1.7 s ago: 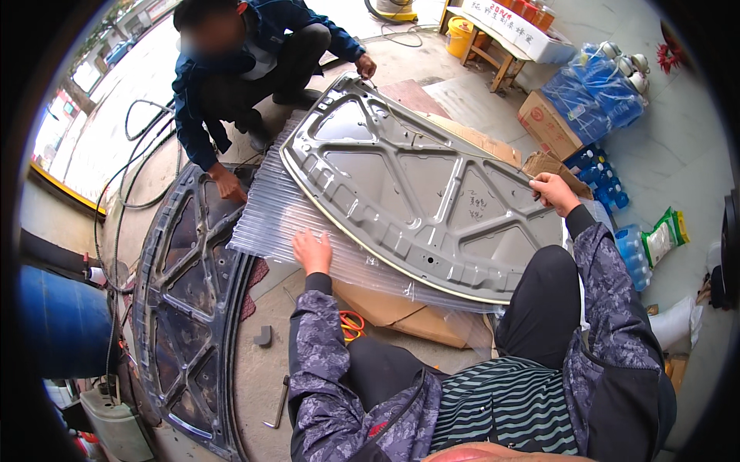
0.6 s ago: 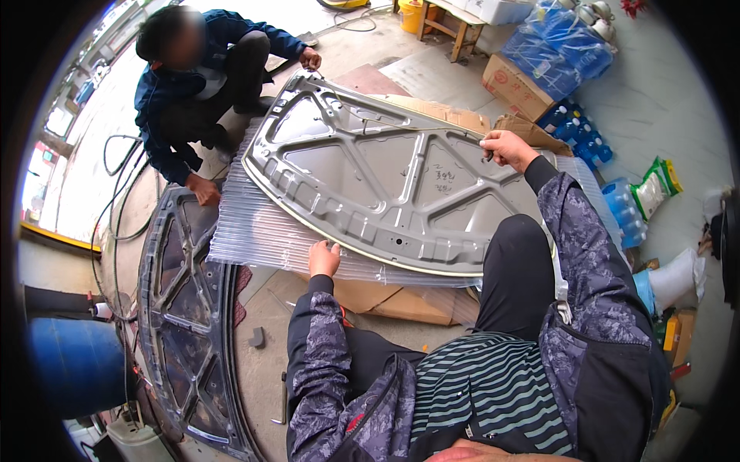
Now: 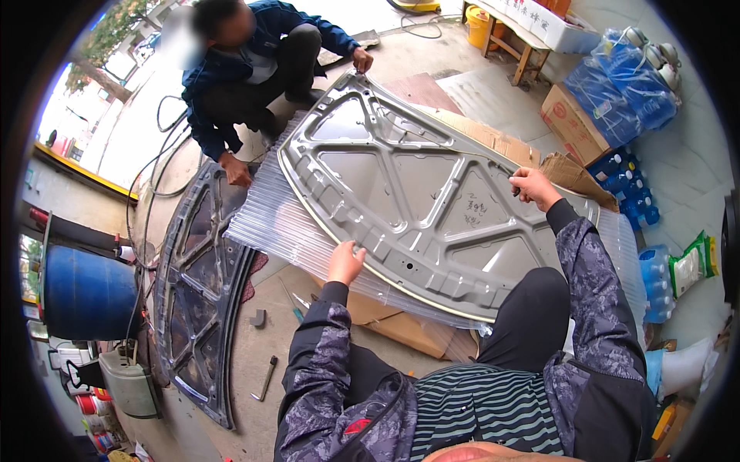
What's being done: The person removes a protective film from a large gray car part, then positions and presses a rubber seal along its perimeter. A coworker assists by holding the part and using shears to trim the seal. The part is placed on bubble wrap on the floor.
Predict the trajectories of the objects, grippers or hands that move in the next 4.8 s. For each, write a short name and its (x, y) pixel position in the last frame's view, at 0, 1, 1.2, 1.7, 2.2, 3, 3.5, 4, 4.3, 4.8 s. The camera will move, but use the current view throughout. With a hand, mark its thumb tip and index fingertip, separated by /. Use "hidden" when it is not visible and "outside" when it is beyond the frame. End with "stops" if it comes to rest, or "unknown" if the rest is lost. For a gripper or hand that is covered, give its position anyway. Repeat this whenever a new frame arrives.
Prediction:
thin beige rubber tube with black end fittings: (445, 142) (444, 133) (453, 138) (453, 146) (451, 141) (450, 139) (507, 166) (509, 169) (511, 174) (500, 162)
left hand: (363, 251)/(353, 243) (359, 259)/(351, 249) (355, 266)/(347, 257) (352, 286)/(345, 276) (356, 286)/(350, 276) (360, 280)/(354, 270) (360, 280)/(354, 270) (359, 280)/(355, 268) (357, 283)/(352, 272) (356, 285)/(352, 275)
right hand: (512, 179)/(513, 182) (515, 161)/(516, 156) (521, 171)/(522, 171) (520, 189)/(519, 189) (517, 191)/(516, 191) (519, 193)/(519, 190) (522, 194)/(522, 191) (522, 193)/(523, 187) (525, 196)/(520, 185) (521, 195)/(525, 202)

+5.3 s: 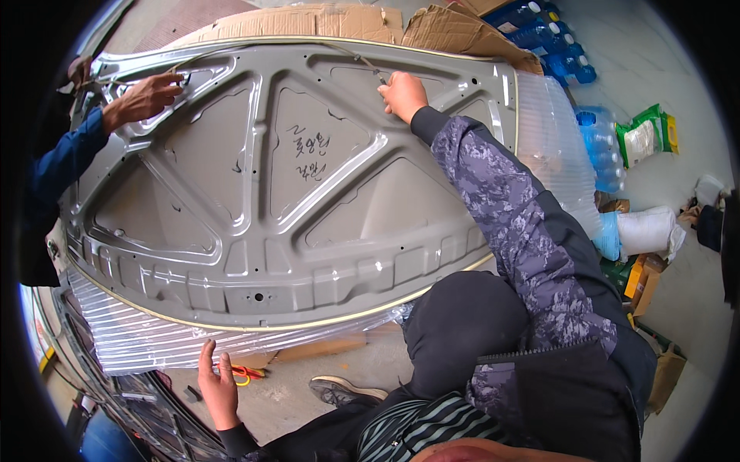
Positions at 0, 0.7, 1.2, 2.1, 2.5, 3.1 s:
thin beige rubber tube with black end fittings: (249, 45) (252, 52) (230, 60) (230, 68) (234, 84) (231, 84)
right hand: (380, 89)/(388, 93) (374, 83)/(388, 74) (338, 82)/(336, 72) (318, 82)/(320, 74) stops

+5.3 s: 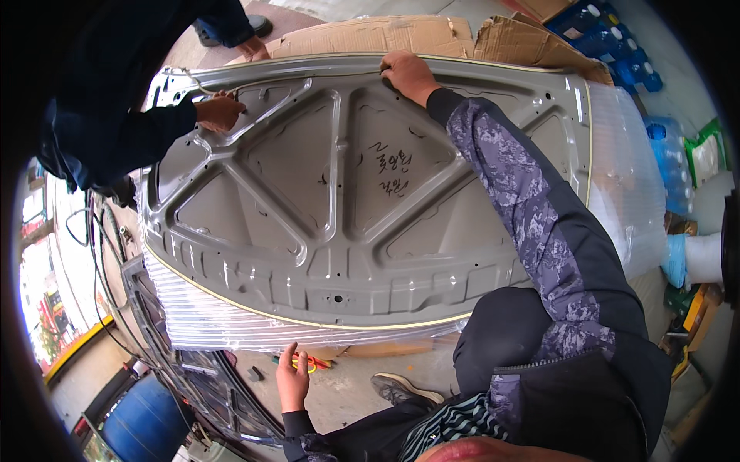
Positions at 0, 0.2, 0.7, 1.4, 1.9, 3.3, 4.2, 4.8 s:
thin beige rubber tube with black end fittings: (295, 76) (297, 75) (303, 68) (316, 69) (331, 79) (312, 82) (297, 80) (298, 81)
left hand: (303, 354)/(295, 345) (316, 346)/(309, 339) (325, 323)/(335, 327) (328, 318)/(335, 321) (320, 315)/(326, 324) (323, 317)/(329, 324) stops
right hand: (383, 74)/(385, 70) (387, 68)/(387, 65) (390, 65)/(391, 60) (417, 52)/(418, 45) (467, 113)/(474, 106) (428, 89)/(434, 85) (387, 76)/(389, 66) (386, 72)/(388, 67)

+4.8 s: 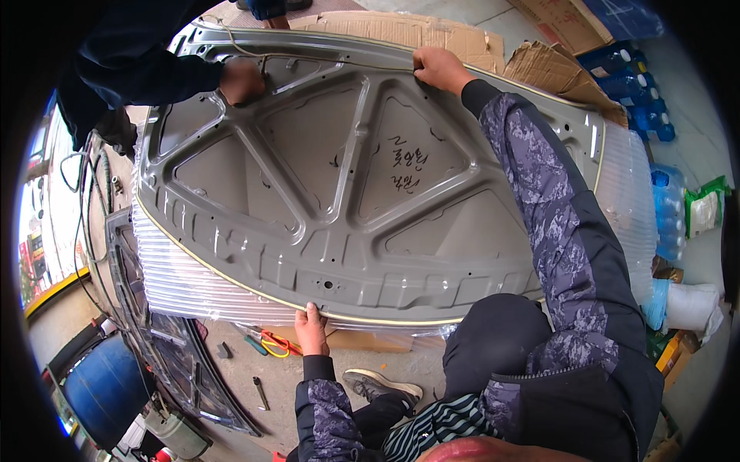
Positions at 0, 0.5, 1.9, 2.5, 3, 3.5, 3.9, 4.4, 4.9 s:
thin beige rubber tube with black end fittings: (330, 60) (333, 60) (313, 46) (308, 49) (350, 56) (336, 54) (334, 53) (336, 53) (323, 54)
right hand: (418, 70)/(420, 65) (420, 69)/(420, 64) (358, 50)/(361, 46) (357, 56)/(361, 48) (470, 96)/(478, 87) (427, 76)/(430, 71) (418, 70)/(420, 65) (420, 70)/(425, 71) (375, 60)/(363, 48)

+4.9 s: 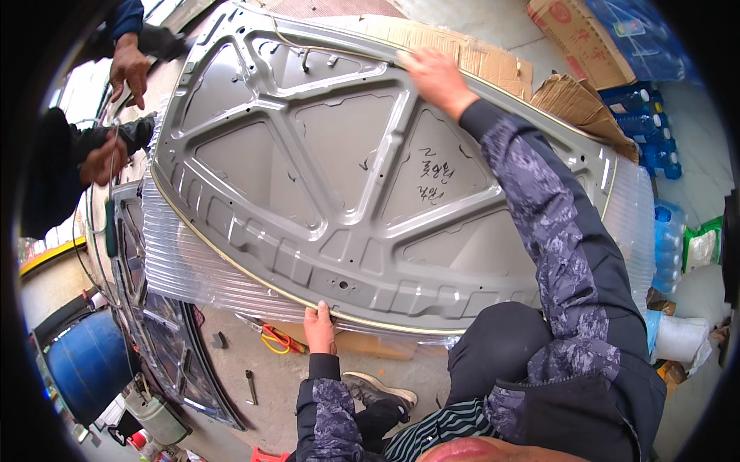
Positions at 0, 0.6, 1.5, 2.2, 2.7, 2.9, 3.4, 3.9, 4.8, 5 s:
large gray car hood panel: (384, 177) (378, 178) (380, 189) (382, 191) (380, 195) stops
thin beige rubber tube with black end fittings: (364, 57) (326, 52) (419, 73) (478, 95) (491, 99) (490, 96) (490, 97) (491, 97) (488, 96) (484, 102)
right hand: (413, 71)/(403, 57) (355, 77)/(348, 60) (510, 144)/(511, 143) (512, 144)/(516, 141) (525, 140)/(519, 138) stops

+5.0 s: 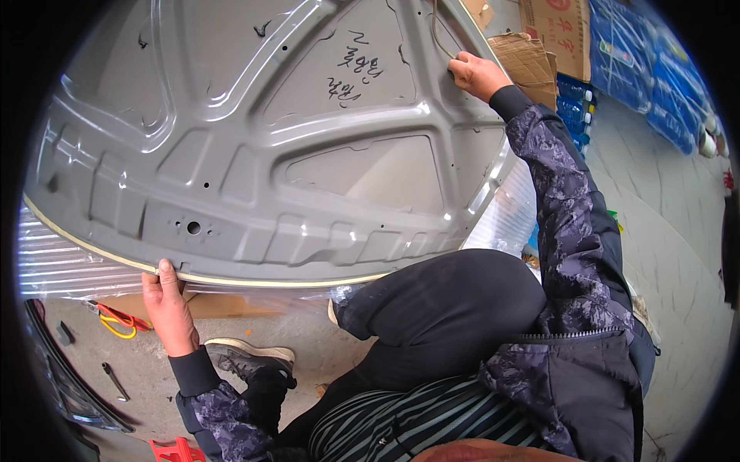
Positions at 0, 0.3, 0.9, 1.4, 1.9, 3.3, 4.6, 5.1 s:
thin beige rubber tube with black end fittings: (436, 17) (452, 17) (451, 16) (451, 17) (453, 16) (455, 16) outside outside
left hand: (160, 259)/(170, 270) (160, 258)/(169, 271) (159, 258)/(169, 262) (158, 254)/(167, 271) (160, 254)/(170, 265) (161, 254)/(172, 265) (163, 251)/(169, 255) (163, 248)/(166, 251)
right hand: (458, 73)/(461, 69) (460, 72)/(458, 62) (454, 71)/(460, 67) (453, 69)/(458, 73) (463, 70)/(462, 67) (449, 68)/(453, 76) (435, 65)/(439, 72) (430, 62)/(434, 68)

